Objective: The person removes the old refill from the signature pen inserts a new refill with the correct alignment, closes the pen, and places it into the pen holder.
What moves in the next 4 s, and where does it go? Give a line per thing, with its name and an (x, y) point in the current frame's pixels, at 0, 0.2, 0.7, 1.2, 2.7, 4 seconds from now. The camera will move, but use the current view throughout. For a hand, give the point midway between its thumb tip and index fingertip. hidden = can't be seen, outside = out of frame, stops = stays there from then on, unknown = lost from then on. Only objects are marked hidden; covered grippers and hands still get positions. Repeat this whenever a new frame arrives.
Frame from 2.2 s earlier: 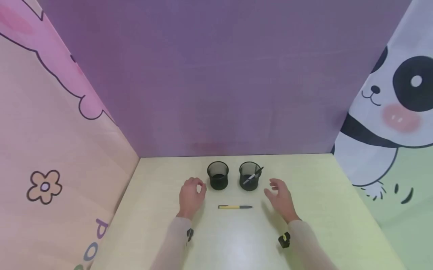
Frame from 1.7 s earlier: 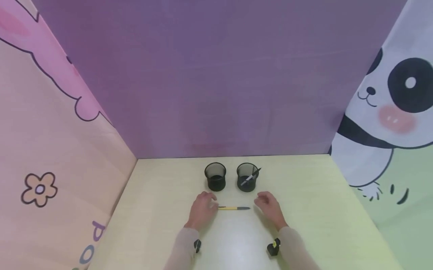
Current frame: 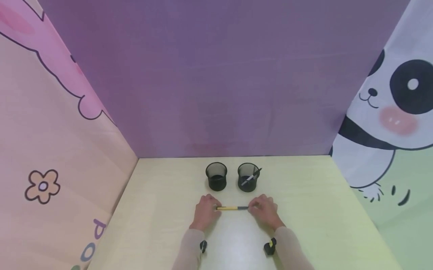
yellow pen barrel: (227, 208) (228, 207) (230, 205) (232, 201) (229, 194) (225, 195)
black pen grip section: (244, 208) (245, 207) (246, 204) (249, 201) (244, 194) (241, 196)
left hand: (222, 209) (222, 209) (222, 207) (226, 202) (221, 195) (217, 195)
right hand: (250, 208) (251, 206) (253, 203) (254, 199) (249, 193) (246, 196)

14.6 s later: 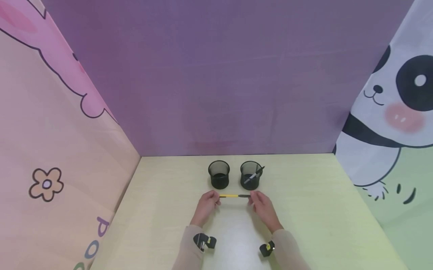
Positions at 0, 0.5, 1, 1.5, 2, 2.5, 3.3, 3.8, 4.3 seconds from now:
black pen grip section: (244, 196) (243, 196) (244, 196) (245, 195) (246, 195) (247, 194) (253, 192) stops
right hand: (251, 194) (250, 197) (249, 197) (251, 196) (253, 195) (254, 194) (260, 192) stops

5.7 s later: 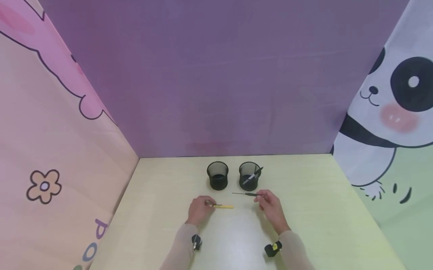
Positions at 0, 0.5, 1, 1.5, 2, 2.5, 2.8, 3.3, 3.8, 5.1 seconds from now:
thin pen refill: (242, 194) (241, 194) (240, 195) (238, 197) (236, 198) (236, 199) (236, 197) (233, 197) (231, 196) (226, 196)
left hand: (216, 206) (216, 201) (221, 194) (225, 194) (227, 194) (228, 199) (227, 198) (224, 197) (221, 194) (216, 193)

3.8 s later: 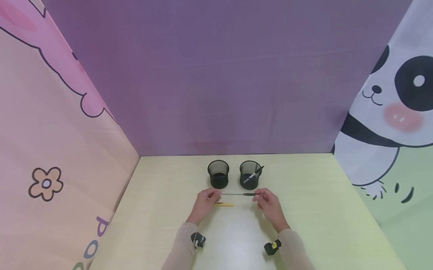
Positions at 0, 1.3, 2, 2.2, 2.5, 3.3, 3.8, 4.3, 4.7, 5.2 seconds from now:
left hand: (221, 193) (217, 192) (214, 195) (214, 196) (214, 196) (215, 196) (216, 183) (221, 169) (223, 171) (224, 175)

